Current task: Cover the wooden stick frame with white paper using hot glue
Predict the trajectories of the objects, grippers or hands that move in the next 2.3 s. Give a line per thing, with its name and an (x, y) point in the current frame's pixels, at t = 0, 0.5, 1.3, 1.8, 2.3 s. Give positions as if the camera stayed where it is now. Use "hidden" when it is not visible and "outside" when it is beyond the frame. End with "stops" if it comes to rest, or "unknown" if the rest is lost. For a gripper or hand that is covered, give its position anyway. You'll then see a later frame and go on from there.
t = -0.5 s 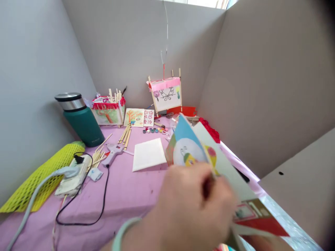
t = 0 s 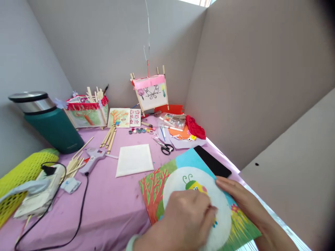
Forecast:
caterpillar picture book: (194, 177) (195, 179) (145, 164) (153, 180) (149, 178)

